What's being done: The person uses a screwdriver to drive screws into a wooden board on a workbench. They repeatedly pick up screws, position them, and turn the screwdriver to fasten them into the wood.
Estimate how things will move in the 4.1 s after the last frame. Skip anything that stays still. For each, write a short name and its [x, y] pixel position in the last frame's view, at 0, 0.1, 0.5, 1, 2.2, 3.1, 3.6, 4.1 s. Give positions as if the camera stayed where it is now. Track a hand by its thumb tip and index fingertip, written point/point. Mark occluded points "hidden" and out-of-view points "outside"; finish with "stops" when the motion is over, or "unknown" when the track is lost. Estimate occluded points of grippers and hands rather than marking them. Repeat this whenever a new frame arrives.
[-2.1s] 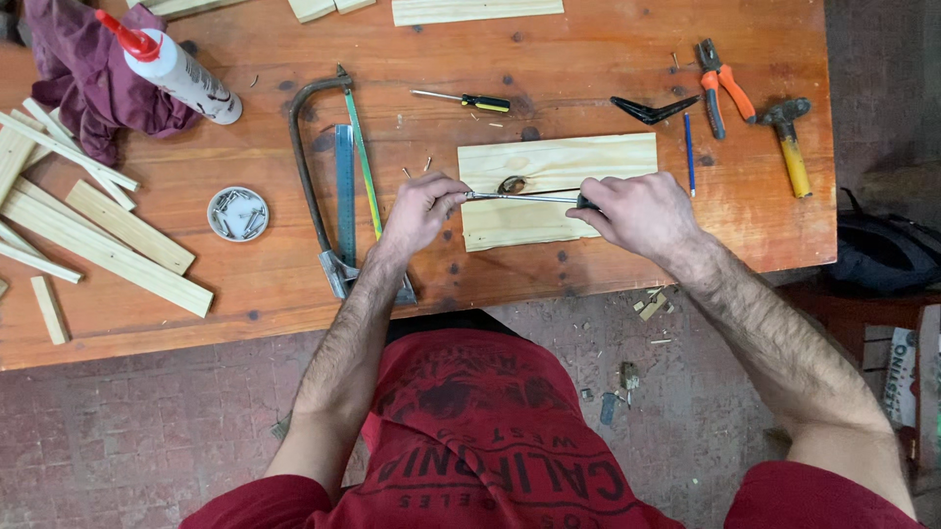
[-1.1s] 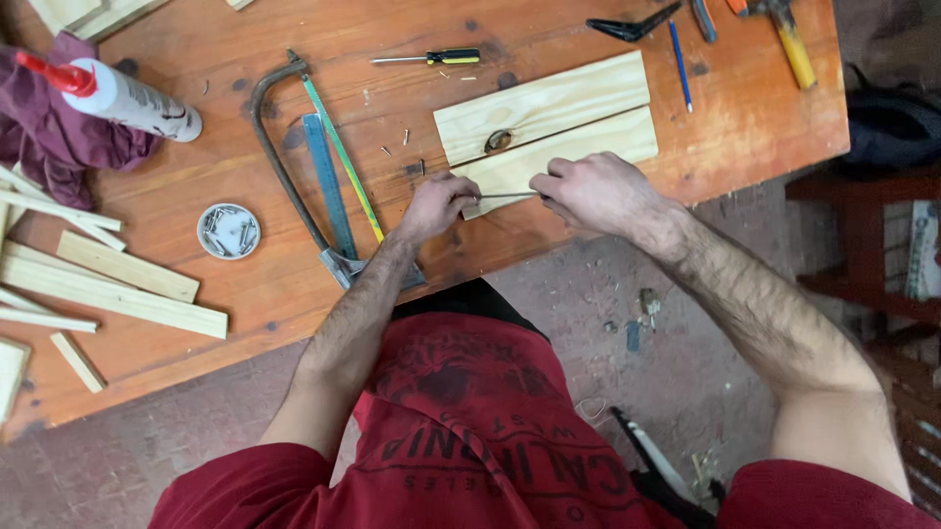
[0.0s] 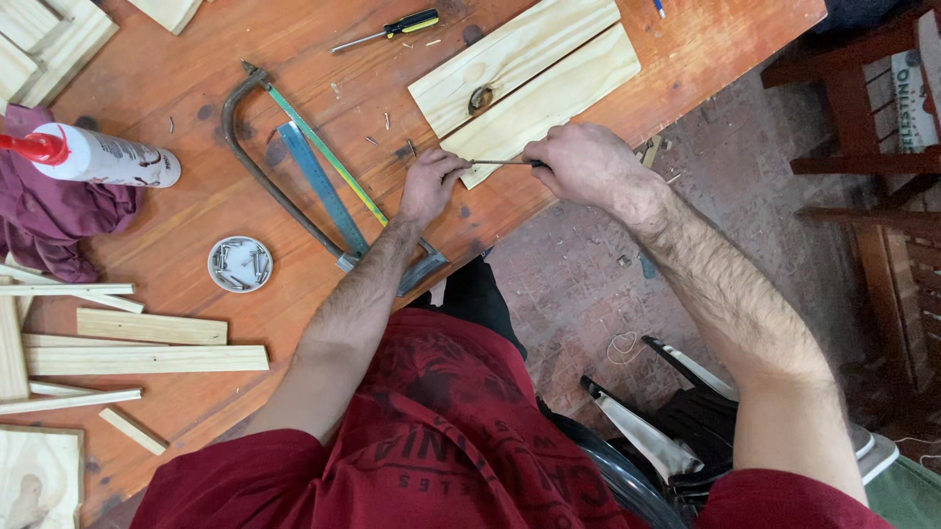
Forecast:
green and black screwdriver: [529, 163] [529, 163] [523, 172] [504, 172] [536, 161] [532, 166] [545, 166] [544, 163]
small metal screw: hidden hidden hidden hidden [459, 163] [449, 178] [438, 158] [439, 153]
left hand: [465, 170]/[469, 167] [466, 172]/[469, 164] [462, 176]/[462, 136] [472, 177]/[472, 172] [476, 177]/[470, 147] [446, 187]/[442, 181] [453, 165]/[454, 160] [447, 159]/[446, 151]
right hand: [535, 173]/[540, 165] [533, 173]/[537, 166] [525, 180]/[530, 173] [529, 180]/[525, 175] [547, 168]/[537, 154] [558, 173]/[548, 170] [582, 172]/[567, 177] [579, 171]/[565, 170]

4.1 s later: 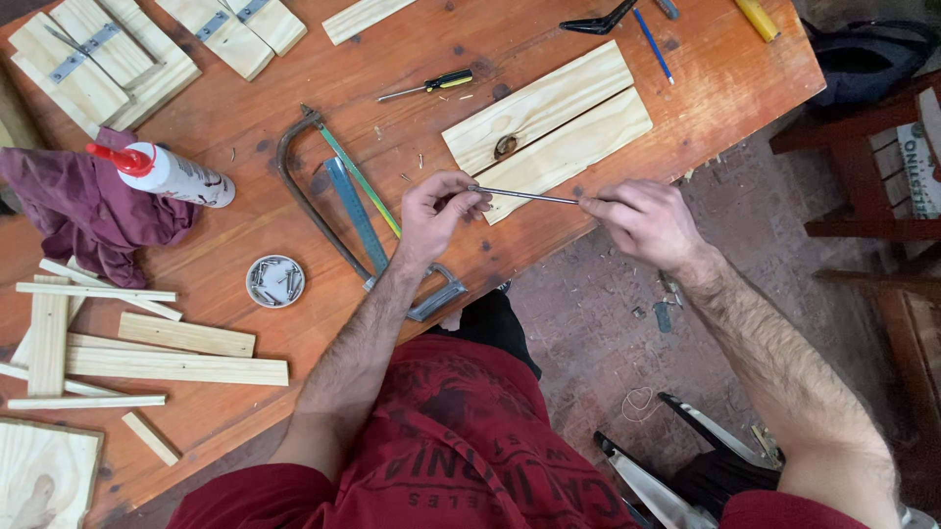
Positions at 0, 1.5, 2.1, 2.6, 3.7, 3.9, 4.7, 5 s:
green and black screwdriver: [566, 200] [562, 215] [552, 216] [520, 206] [497, 200] [502, 202] [495, 201] [496, 197]
small metal screw: [472, 188] [491, 204] hidden hidden hidden hidden hidden hidden
left hand: [479, 193]/[478, 186] [497, 216]/[497, 198] [498, 212]/[491, 208] [501, 210]/[496, 208] [500, 212]/[493, 209] [500, 211]/[495, 209] [497, 209]/[493, 206] [490, 207]/[491, 202]
right hand: [598, 208]/[585, 208] [570, 226]/[569, 216] [558, 223]/[556, 219] [538, 207]/[537, 213] [522, 199]/[523, 205] [513, 201]/[521, 209] [517, 214]/[519, 215] [506, 200]/[512, 206]

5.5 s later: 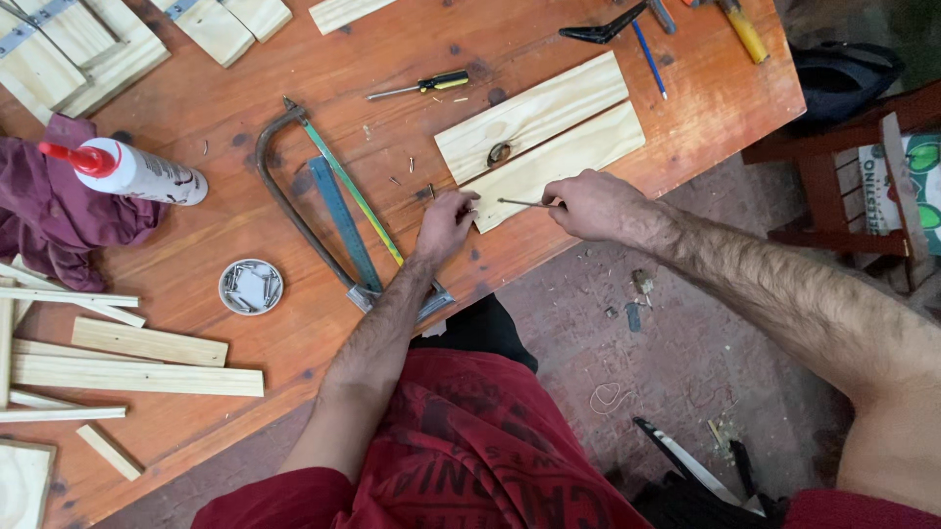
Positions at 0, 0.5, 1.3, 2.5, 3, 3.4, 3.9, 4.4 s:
green and black screwdriver: [547, 204] [546, 217] [549, 218] [516, 224] [506, 219] [505, 216] [505, 213] [495, 214]
right hand: [554, 209]/[549, 206] [550, 220]/[545, 215] [555, 222]/[550, 219] [525, 230]/[516, 230] [522, 227]/[518, 228] [520, 224]/[520, 226] [521, 209]/[518, 221] [517, 219]/[522, 222]

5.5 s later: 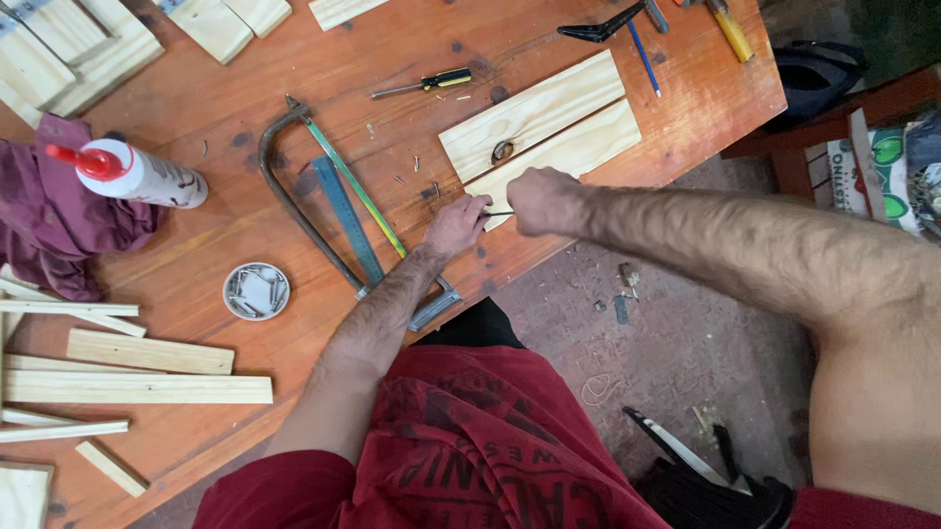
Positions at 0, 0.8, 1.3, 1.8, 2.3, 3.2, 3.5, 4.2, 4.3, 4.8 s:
green and black screwdriver: [510, 215] [510, 213] [503, 218] [517, 214] [509, 214] [496, 213] [518, 208] [498, 165] [492, 150] [470, 114]
left hand: [488, 221]/[492, 199] [488, 219]/[491, 198] [490, 220]/[485, 217] [494, 216]/[487, 212] [491, 217]/[486, 210] [492, 218]/[488, 212] [484, 208]/[479, 203] [395, 181]/[394, 170] [389, 173]/[388, 167] [378, 170]/[372, 169]
right hand: [523, 218]/[521, 216] [513, 224]/[530, 228] [525, 222]/[527, 227] [522, 225]/[531, 226] [515, 217]/[516, 226] [515, 211]/[516, 216] [526, 216]/[521, 210] [517, 175]/[513, 168] [507, 161]/[506, 154] [484, 116]/[478, 112]

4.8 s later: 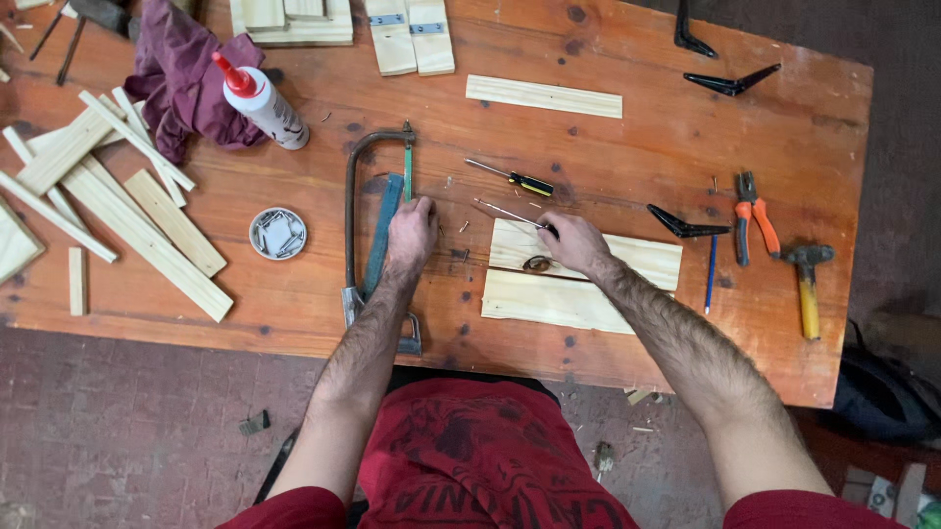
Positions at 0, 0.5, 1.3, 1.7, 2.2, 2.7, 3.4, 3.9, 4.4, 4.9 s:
green and black screwdriver: [531, 222] [530, 212] [536, 213] [533, 211] [533, 204] [529, 201] [529, 198] [535, 205] stops
yellow and black screwdriver: [510, 176] [510, 176] [510, 176] [510, 176] [510, 176] [510, 176] [510, 176] [510, 176] [513, 189] [564, 279]
small metal screw: [463, 226] [463, 226] [463, 226] hidden hidden hidden [478, 206] [454, 234] [467, 269] [487, 306]
left hand: [436, 215]/[431, 211] [434, 228]/[432, 224] [451, 246]/[456, 240] [465, 233]/[467, 228] [463, 192]/[465, 179] [455, 187]/[460, 178] [480, 214]/[475, 182] [463, 235]/[459, 227] [472, 276]/[467, 260] [486, 306]/[489, 303]
right hand: [540, 230]/[539, 225] [542, 221]/[541, 214] [553, 225]/[555, 205] [555, 225]/[558, 209] [557, 227]/[560, 206] [559, 220]/[561, 198] [555, 216]/[558, 193] [545, 212]/[552, 191] [522, 198]/[528, 185] [563, 288]/[570, 280]

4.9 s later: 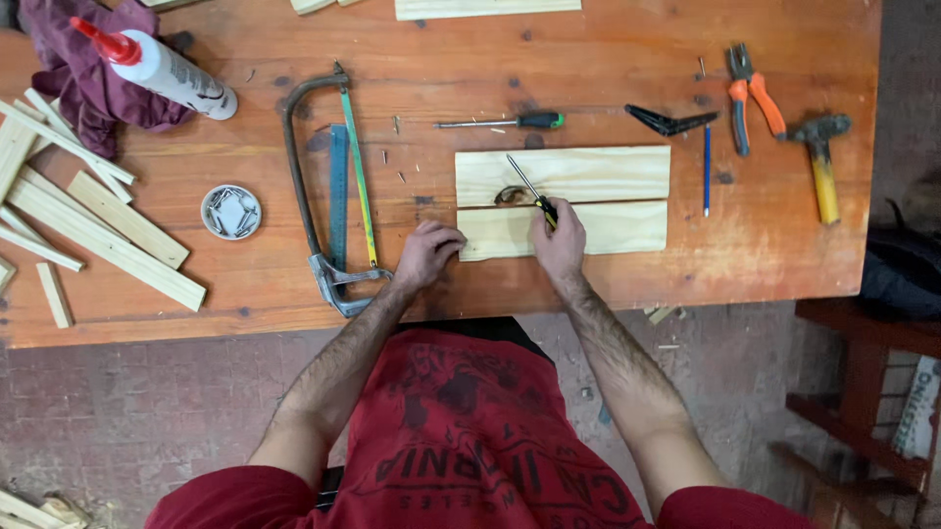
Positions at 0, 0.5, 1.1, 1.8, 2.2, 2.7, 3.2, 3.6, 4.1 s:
yellow and black screwdriver: [538, 198] [542, 211] [529, 221] [489, 266] [462, 253] [457, 251] [453, 248] [446, 254] [471, 245]
right hand: [541, 210]/[547, 200] [544, 217]/[549, 210] [533, 221]/[532, 214] [502, 265]/[512, 257] [489, 244]/[493, 251] [473, 239]/[480, 247] [470, 241]/[479, 239] [483, 238]/[488, 246] [488, 238]/[491, 217]

